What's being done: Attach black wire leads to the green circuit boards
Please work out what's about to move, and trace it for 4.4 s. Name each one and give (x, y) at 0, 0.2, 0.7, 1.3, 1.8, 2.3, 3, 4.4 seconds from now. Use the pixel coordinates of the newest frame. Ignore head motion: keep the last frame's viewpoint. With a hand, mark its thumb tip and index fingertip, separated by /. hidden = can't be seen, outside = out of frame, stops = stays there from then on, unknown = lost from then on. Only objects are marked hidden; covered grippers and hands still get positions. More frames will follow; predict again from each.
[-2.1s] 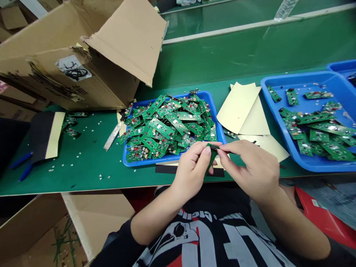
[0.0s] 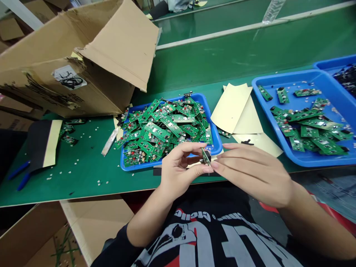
green circuit board: (206, 156) (200, 154) (200, 158) (201, 160) (196, 161) (194, 167) (205, 172) (207, 158)
thin black strip: (215, 158) (207, 161) (214, 162) (228, 161) (217, 150) (209, 150) hidden (220, 164)
left hand: (216, 171)/(207, 148) (210, 166)/(201, 144) (209, 167)/(200, 150) (209, 168)/(200, 154) (194, 155)/(206, 138) (200, 153)/(214, 165) (214, 163)/(222, 173) (203, 161)/(207, 163)
right hand: (224, 173)/(213, 172) (225, 177)/(217, 161) (211, 168)/(206, 167) (211, 158)/(212, 169) (207, 148)/(203, 145) (217, 147)/(213, 153) (218, 154)/(199, 154) (231, 166)/(231, 180)

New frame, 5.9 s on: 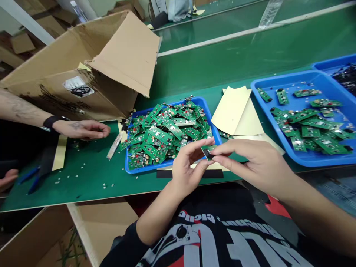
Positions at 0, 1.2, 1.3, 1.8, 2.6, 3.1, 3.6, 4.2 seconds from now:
green circuit board: (205, 154) (214, 162) (213, 159) (283, 119) hidden hidden hidden hidden
green circuit board: hidden hidden hidden hidden hidden (230, 136) (213, 150) (213, 150)
thin black strip: (214, 153) (249, 131) (259, 136) (307, 158) (253, 145) (242, 123) (224, 133) (221, 139)
left hand: (212, 164)/(207, 143) (209, 150)/(217, 142) (213, 149)/(217, 139) (278, 114)/(283, 110) (197, 116)/(196, 115) (214, 152)/(228, 145) (215, 151)/(212, 141) (211, 144)/(206, 146)
right hand: (218, 156)/(213, 160) (239, 130)/(237, 136) (249, 127)/(247, 129) (311, 152)/(308, 149) (252, 148)/(251, 146) (234, 133)/(242, 124) (217, 146)/(225, 133) (221, 141)/(215, 138)

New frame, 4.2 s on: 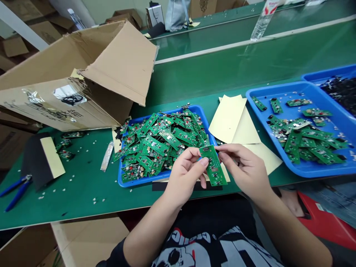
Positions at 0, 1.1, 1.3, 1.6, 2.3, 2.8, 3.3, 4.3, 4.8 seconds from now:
green circuit board: (213, 165) (211, 171) (215, 177) (216, 182) (217, 183) (216, 185) (212, 167) (208, 168) (208, 172)
thin black strip: (220, 152) (226, 164) (217, 160) (217, 162) (216, 162) (230, 163) (227, 146) (229, 157) (233, 176)
left hand: (211, 160)/(205, 160) (210, 166)/(205, 159) (214, 169)/(211, 156) (215, 169)/(215, 162) (215, 167)/(216, 164) (215, 169)/(218, 166) (209, 168)/(213, 158) (209, 172)/(212, 158) (208, 174)/(208, 162)
right hand: (221, 154)/(214, 152) (225, 166)/(222, 168) (224, 164)/(220, 167) (225, 167)/(222, 174) (224, 168)/(224, 175) (228, 165)/(227, 170) (222, 166)/(217, 141) (215, 166)/(211, 168) (221, 182)/(216, 179)

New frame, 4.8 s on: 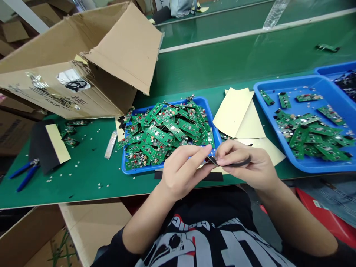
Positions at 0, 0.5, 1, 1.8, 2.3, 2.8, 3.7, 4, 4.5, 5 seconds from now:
green circuit board: (211, 159) (209, 156) (208, 154) (205, 156) (203, 161) (207, 162) (211, 154) (207, 158) (205, 152) (207, 156)
thin black strip: (236, 164) (218, 158) (216, 157) (210, 156) (213, 149) (218, 152) (222, 155) (219, 158) (222, 157) (223, 152)
left hand: (212, 162)/(212, 149) (200, 156)/(209, 149) (202, 156)/(207, 148) (213, 167)/(203, 136) (200, 153)/(208, 138) (211, 156)/(222, 157) (205, 158)/(211, 154) (205, 163)/(211, 162) (204, 161)/(210, 160) (201, 161)/(209, 167)
right hand: (224, 170)/(220, 165) (214, 162)/(207, 159) (214, 157)/(212, 148) (209, 157)/(209, 148) (216, 150)/(217, 156) (223, 153)/(218, 159) (224, 160)/(220, 163) (223, 159)/(215, 157) (218, 163)/(217, 161) (219, 153)/(213, 156)

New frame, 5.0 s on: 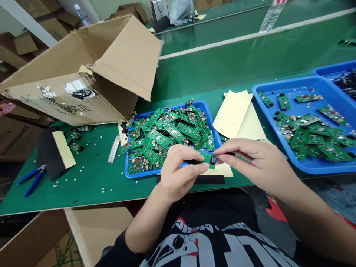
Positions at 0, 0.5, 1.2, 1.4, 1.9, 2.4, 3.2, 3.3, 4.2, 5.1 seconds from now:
green circuit board: (206, 159) (208, 172) (203, 170) (205, 168) (208, 147) (205, 155) (201, 154) (200, 155) (204, 161) (210, 156)
thin black strip: (222, 155) (216, 172) (210, 170) (209, 169) (211, 153) (211, 157) (211, 161) (208, 168) (217, 155) (216, 158)
left hand: (201, 165)/(209, 170) (208, 176)/(200, 177) (205, 175)/(192, 174) (208, 173)/(197, 169) (209, 165)/(209, 137) (213, 166)/(208, 139) (200, 151)/(207, 150) (199, 150)/(206, 149) (198, 159)/(205, 161) (209, 160)/(209, 147)
right hand: (218, 156)/(213, 159) (217, 168)/(218, 167) (210, 167)/(217, 174) (211, 168)/(214, 174) (214, 153)/(212, 160) (217, 159)/(217, 167) (217, 169)/(215, 179) (213, 171)/(211, 180) (224, 149)/(224, 158) (217, 156)/(214, 161)

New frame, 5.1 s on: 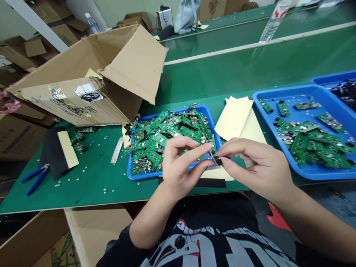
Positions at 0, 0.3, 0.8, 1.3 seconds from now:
green circuit board: (214, 158) (216, 146) (214, 144) (212, 148)
thin black strip: (219, 160) (210, 157) (208, 152) (206, 154)

